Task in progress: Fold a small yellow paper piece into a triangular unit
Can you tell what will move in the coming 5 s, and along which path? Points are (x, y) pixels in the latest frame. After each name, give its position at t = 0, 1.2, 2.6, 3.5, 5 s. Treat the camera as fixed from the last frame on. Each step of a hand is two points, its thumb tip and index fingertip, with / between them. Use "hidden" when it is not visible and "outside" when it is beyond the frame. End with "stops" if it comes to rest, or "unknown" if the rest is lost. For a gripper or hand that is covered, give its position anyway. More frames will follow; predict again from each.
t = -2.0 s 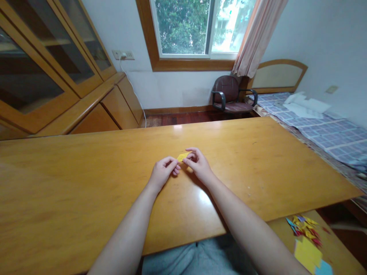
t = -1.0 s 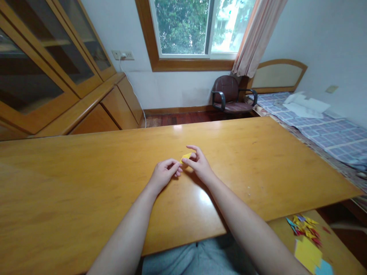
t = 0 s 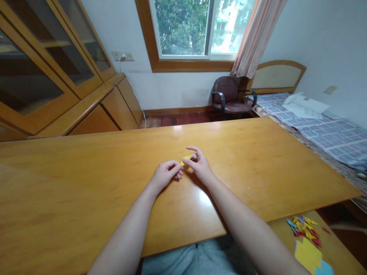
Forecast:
left hand: (182, 166)/(182, 171) (180, 164)/(180, 168) (179, 164)/(177, 167) stops

